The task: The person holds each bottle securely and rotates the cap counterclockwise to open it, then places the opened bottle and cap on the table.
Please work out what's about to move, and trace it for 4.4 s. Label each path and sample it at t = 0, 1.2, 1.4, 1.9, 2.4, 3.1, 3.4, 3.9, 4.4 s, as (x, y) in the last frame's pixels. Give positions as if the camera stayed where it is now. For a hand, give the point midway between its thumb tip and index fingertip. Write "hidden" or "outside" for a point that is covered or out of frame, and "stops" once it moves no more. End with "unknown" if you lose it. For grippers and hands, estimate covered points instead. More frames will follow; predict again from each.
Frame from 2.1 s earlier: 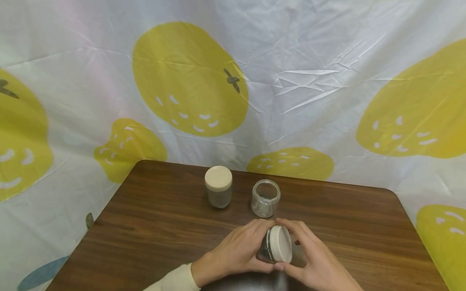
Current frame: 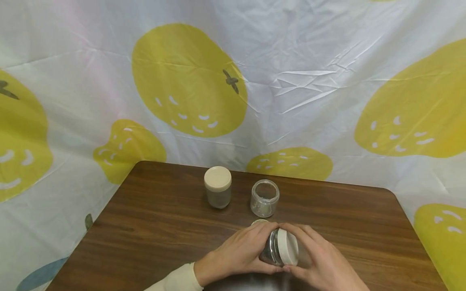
short clear glass jar: (271, 248) (285, 234) (290, 229) (296, 221) (310, 213) (313, 209) (311, 208) stops
white jar lid: (288, 247) (311, 242) (315, 244) (324, 250) (320, 247) (328, 238) (326, 235) (317, 233) (314, 233)
left hand: (282, 241) (288, 230) (292, 225) (298, 217) (311, 210) (313, 207) (312, 205) stops
right hand: (281, 240) (303, 237) (309, 240) (318, 249) (315, 246) (326, 234) (326, 230) (318, 229) (316, 230)

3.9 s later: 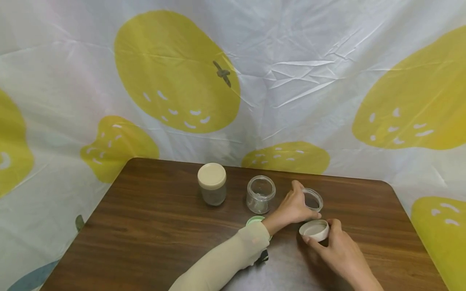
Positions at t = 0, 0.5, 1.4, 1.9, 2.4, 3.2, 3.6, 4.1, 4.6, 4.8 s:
left hand: (310, 198) (310, 198) (311, 195) (309, 189) (286, 180) (219, 169) (205, 173) (207, 177) (211, 182) (214, 182)
right hand: (315, 224) (313, 226) (313, 232) (312, 228) (310, 219) (266, 200) (247, 196) (228, 185) (219, 175) (217, 174)

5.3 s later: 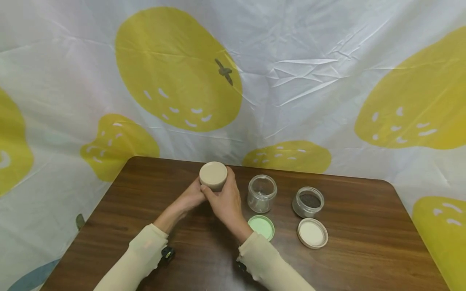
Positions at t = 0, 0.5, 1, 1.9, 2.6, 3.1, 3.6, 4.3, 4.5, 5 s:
tall ribbed glass jar: (214, 192) (217, 193) (224, 200) (237, 229) (236, 230) (241, 234) (242, 239) (243, 241) (242, 241) (242, 246)
beige jar lid: (213, 174) (217, 176) (236, 184) (255, 222) (252, 225) (257, 227) (258, 232) (260, 233) (260, 234) (261, 242)
left hand: (220, 179) (221, 180) (231, 190) (247, 223) (244, 229) (247, 233) (247, 238) (249, 238) (249, 239) (249, 243)
right hand: (218, 174) (221, 175) (237, 185) (255, 219) (255, 219) (256, 220) (255, 224) (255, 226) (254, 228) (252, 235)

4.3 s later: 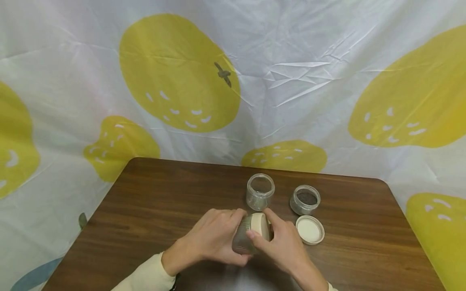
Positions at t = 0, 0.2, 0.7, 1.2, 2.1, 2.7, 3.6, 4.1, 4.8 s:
beige jar lid: (258, 230) (258, 230) (260, 237) (260, 243) (259, 235) stops
right hand: (254, 223) (253, 224) (251, 231) (251, 235) (264, 212) (261, 227) (253, 225) (255, 230) (265, 229)

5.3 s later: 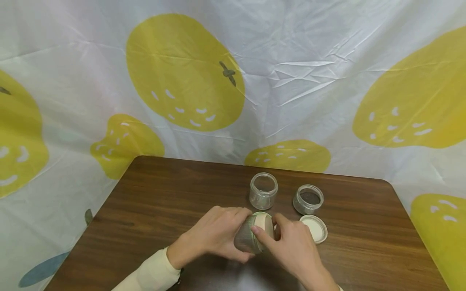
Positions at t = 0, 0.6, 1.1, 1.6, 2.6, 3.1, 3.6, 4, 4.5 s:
tall ribbed glass jar: (245, 235) (242, 235) (245, 234) (246, 234) (240, 232) (239, 231) (238, 226) (236, 214) (226, 192)
left hand: (252, 231) (250, 230) (252, 230) (252, 230) (247, 228) (247, 227) (243, 223) (239, 213) (231, 191)
right hand: (264, 226) (258, 224) (268, 219) (267, 223) (256, 221) (255, 223) (258, 223) (261, 225) (256, 226)

